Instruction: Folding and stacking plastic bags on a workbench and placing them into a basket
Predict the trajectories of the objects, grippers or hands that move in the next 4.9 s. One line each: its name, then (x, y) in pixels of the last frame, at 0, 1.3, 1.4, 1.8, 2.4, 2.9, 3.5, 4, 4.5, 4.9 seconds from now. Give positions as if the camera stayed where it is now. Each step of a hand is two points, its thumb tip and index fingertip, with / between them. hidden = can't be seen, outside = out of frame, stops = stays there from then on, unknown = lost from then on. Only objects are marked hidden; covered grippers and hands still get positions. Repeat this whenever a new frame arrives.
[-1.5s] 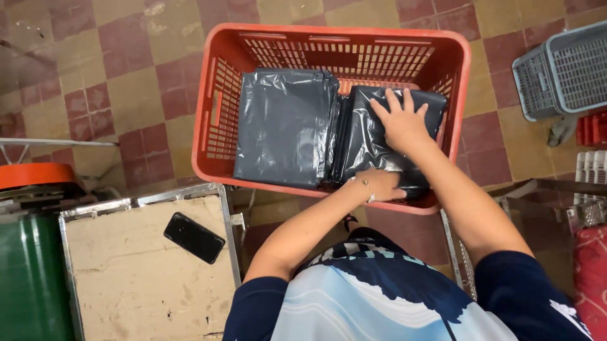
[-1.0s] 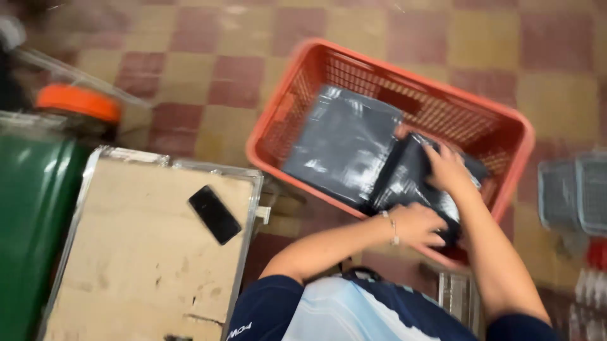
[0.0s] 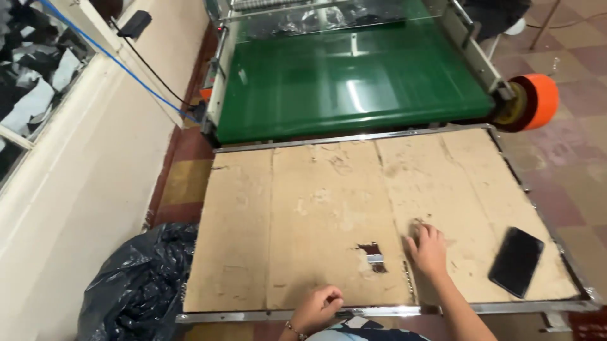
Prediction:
black plastic bag: hidden hidden hidden (298, 6) (298, 6) (276, 80) (269, 173) (275, 183) (280, 189) (274, 188)
black plastic bag: hidden hidden hidden (358, 26) (358, 26) (398, 121) (419, 184) stops
left hand: (341, 301)/(341, 302) (300, 215)/(299, 216) (301, 199)/(301, 200) (299, 160)/(299, 162) (277, 135)/(288, 140) (270, 172)/(269, 186) (285, 221)/(272, 209) (295, 250)/(280, 240) (310, 265)/(311, 262) (275, 261)/(275, 250)
right hand: (407, 238)/(416, 225) (404, 216)/(408, 211) (400, 200)/(404, 195) (394, 157)/(395, 156) (395, 124)/(390, 130) (398, 191)/(387, 198) (333, 235)/(343, 224) (342, 240)/(339, 229) (342, 236)/(345, 238) (331, 215)/(331, 195)

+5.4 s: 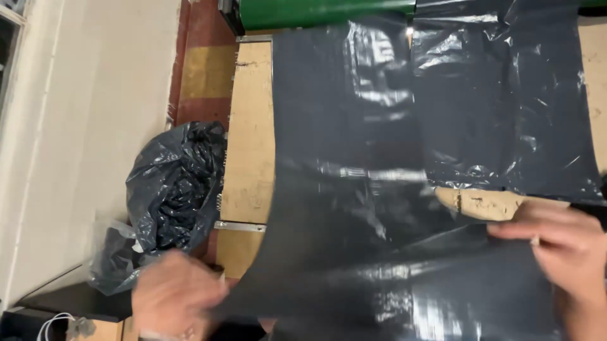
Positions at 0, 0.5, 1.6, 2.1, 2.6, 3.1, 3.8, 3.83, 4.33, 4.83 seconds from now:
black plastic bag: (356, 189) (347, 97) (349, 126) (346, 151) (351, 184) (367, 171) (316, 155) stops
black plastic bag: (503, 99) (503, 99) (503, 99) (503, 99) (503, 99) (503, 99) (486, 113) (488, 113) (528, 107) (522, 147)
left hand: (210, 297)/(226, 284) (277, 97)/(280, 111) (262, 117)/(291, 122) (308, 193)/(299, 177) (339, 198)/(338, 203) (328, 161)/(312, 152) (460, 193)/(453, 156) (462, 196)/(456, 157) (427, 176)/(435, 160) (459, 194)/(465, 186)
right hand: (514, 226)/(490, 223) (395, 60)/(408, 63) (410, 124)/(412, 118) (405, 198)/(395, 171) (348, 236)/(340, 230) (416, 190)/(411, 188) (544, 152)/(578, 154) (544, 152)/(575, 156) outside outside

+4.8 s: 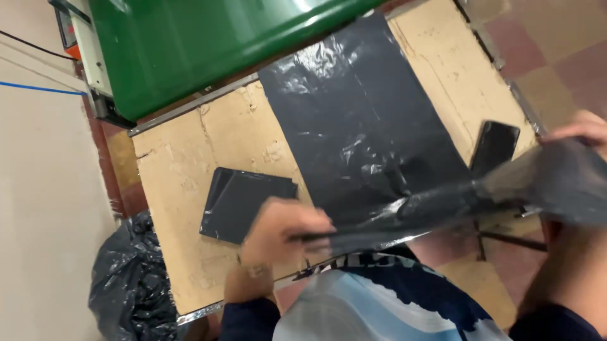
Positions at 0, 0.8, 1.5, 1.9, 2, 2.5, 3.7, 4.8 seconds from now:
black plastic bag: (379, 156) (350, 125) (359, 123) (373, 153) (373, 154) (365, 155) (398, 168) (395, 170)
left hand: (323, 240)/(327, 230) (277, 105)/(261, 98) (292, 117)/(324, 113) (278, 158)/(291, 152) (296, 176)/(286, 168) (307, 206)/(310, 190) (391, 171)/(387, 184) (338, 206)/(328, 204)
right hand: (538, 134)/(540, 124) (377, 56)/(395, 40) (401, 59)/(404, 53) (433, 137)/(435, 116) (444, 139)/(441, 121) (448, 164)/(435, 152) (414, 213)/(408, 214) (393, 185)/(393, 175)

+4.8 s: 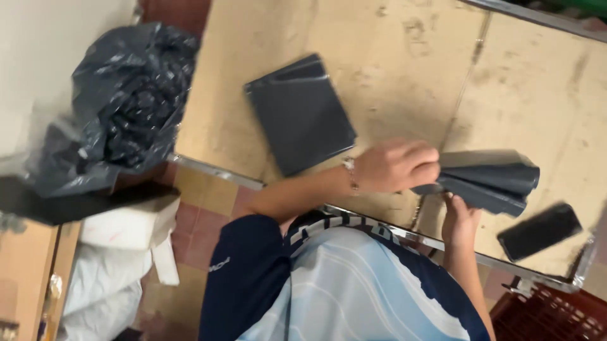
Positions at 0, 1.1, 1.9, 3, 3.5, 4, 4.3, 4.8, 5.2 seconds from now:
black plastic bag: (300, 114) (326, 159) outside outside outside hidden hidden hidden hidden
black plastic bag: (479, 180) (347, 157) outside outside outside hidden hidden hidden hidden
left hand: (439, 176)/(427, 166) (332, 124)/(343, 107) outside outside outside (330, 218)/(332, 215) (289, 188)/(289, 188) (317, 110)/(318, 109) (343, 26)/(342, 23)
right hand: (449, 188)/(456, 180) (353, 156)/(399, 121) outside outside outside (447, 177)/(457, 168) (422, 158)/(441, 149) (427, 143)/(442, 143) (467, 83)/(472, 80)

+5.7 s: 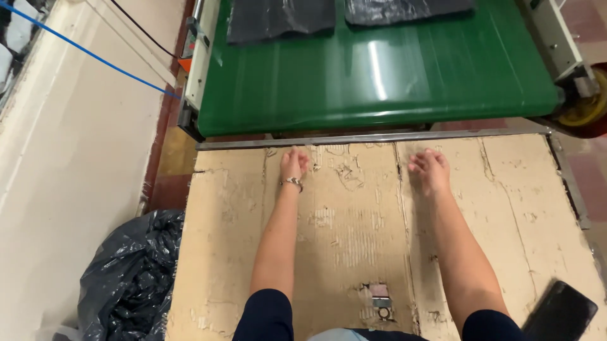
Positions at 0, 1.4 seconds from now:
black plastic bag: (282, 19) (252, 306)
left hand: (295, 146)/(296, 151) outside
right hand: (427, 148)/(427, 150) outside

